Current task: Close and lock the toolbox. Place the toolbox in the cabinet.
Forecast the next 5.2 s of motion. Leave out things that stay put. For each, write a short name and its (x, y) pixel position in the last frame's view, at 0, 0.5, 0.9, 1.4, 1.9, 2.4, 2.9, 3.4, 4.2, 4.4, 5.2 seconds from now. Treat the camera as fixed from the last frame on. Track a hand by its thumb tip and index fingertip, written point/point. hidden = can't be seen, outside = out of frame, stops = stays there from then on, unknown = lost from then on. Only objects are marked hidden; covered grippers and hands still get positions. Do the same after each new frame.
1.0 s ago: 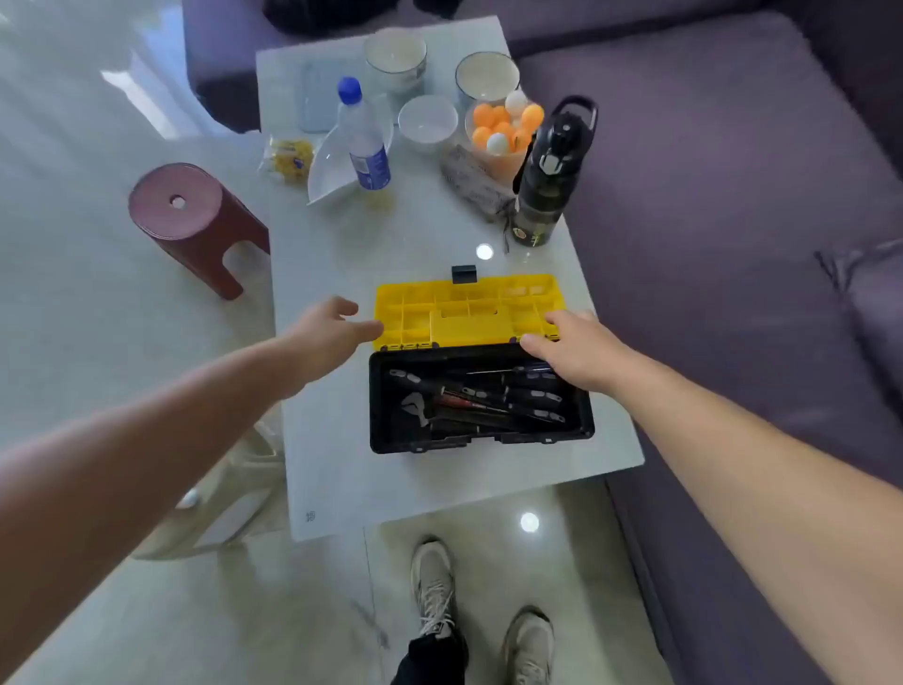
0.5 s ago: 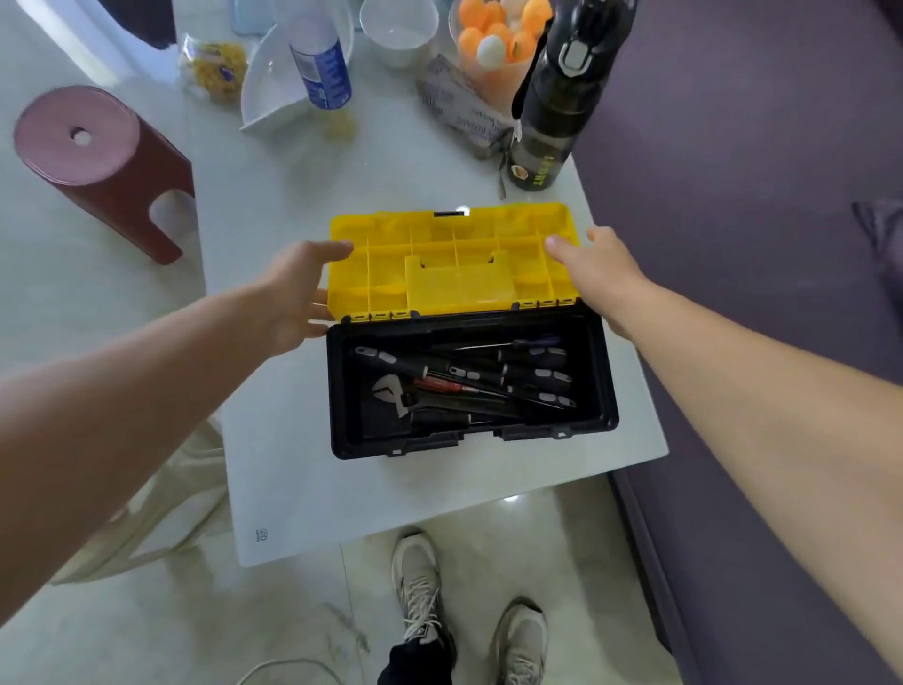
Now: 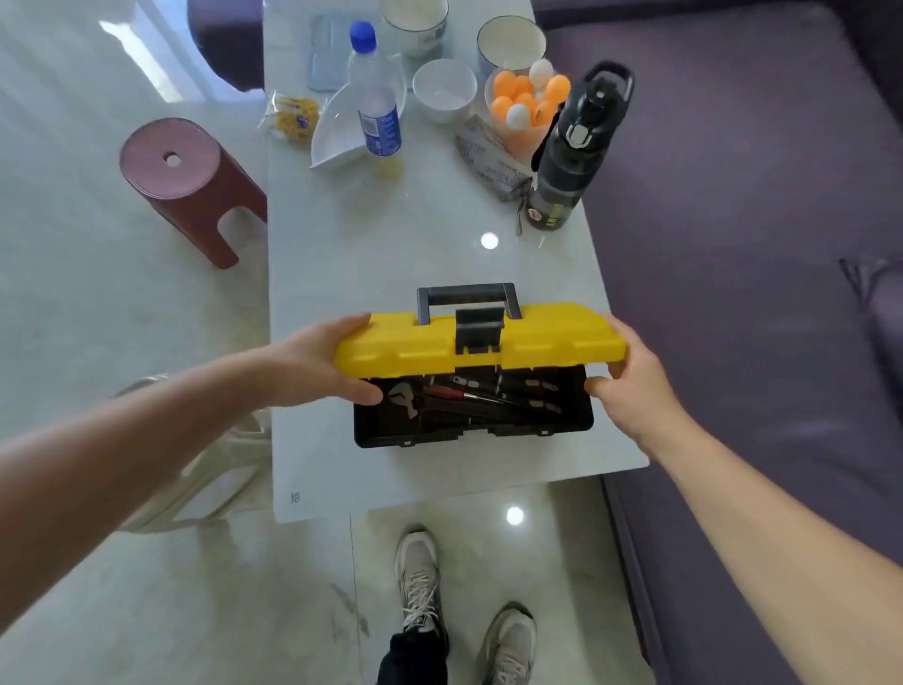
yellow and black toolbox: (476, 367) (473, 386) (475, 383) (470, 385) (463, 394) (611, 455) hidden hidden hidden hidden hidden
left hand: (381, 398)/(372, 318) (410, 441)/(378, 361) (439, 434)/(432, 313) (449, 403)/(439, 328) (479, 393)/(484, 393) (874, 381)/(734, 426) unknown
right hand: (585, 382)/(589, 313) (582, 423)/(592, 360) (480, 428)/(472, 441) (489, 415)/(487, 433) (497, 413)/(540, 368) (711, 497)/(805, 368) unknown

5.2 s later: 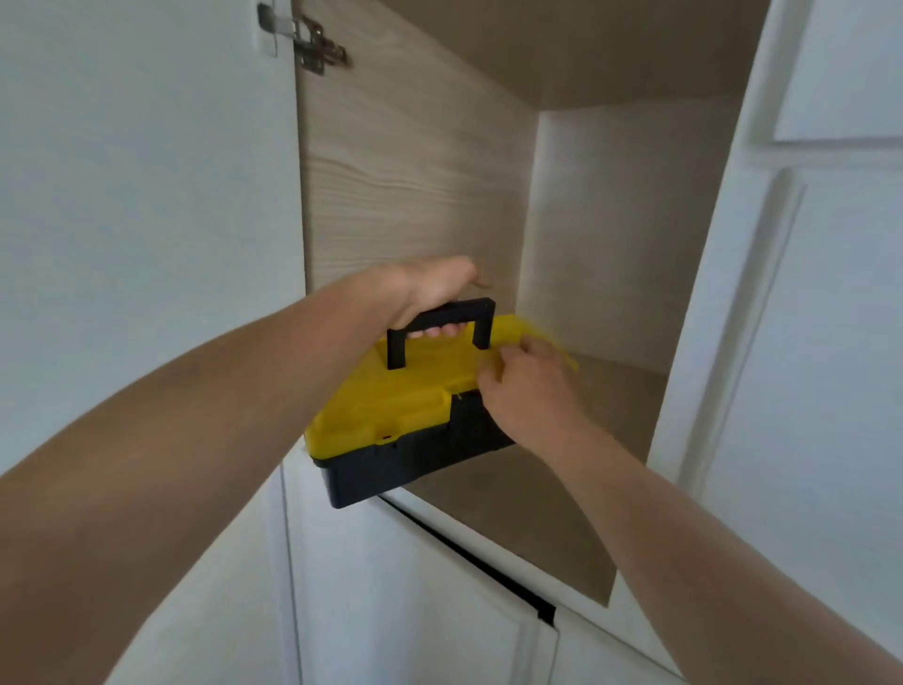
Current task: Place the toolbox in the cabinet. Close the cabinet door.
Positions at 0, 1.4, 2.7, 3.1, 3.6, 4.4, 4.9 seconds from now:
yellow and black toolbox: (430, 403) (506, 398) (534, 385) (534, 385) (534, 385) (534, 385) hidden
white cabinet door: (148, 254) (148, 254) (148, 254) outside outside (370, 216) (471, 241)
left hand: (494, 282)/(466, 329) (446, 405)/(465, 368) outside outside outside (530, 641)/(432, 434) (634, 531)/(650, 385)
right hand: (487, 362)/(499, 364) (462, 412)/(477, 370) (70, 400)/(38, 285) outside outside (471, 324)/(433, 160) (678, 301)/(663, 191)

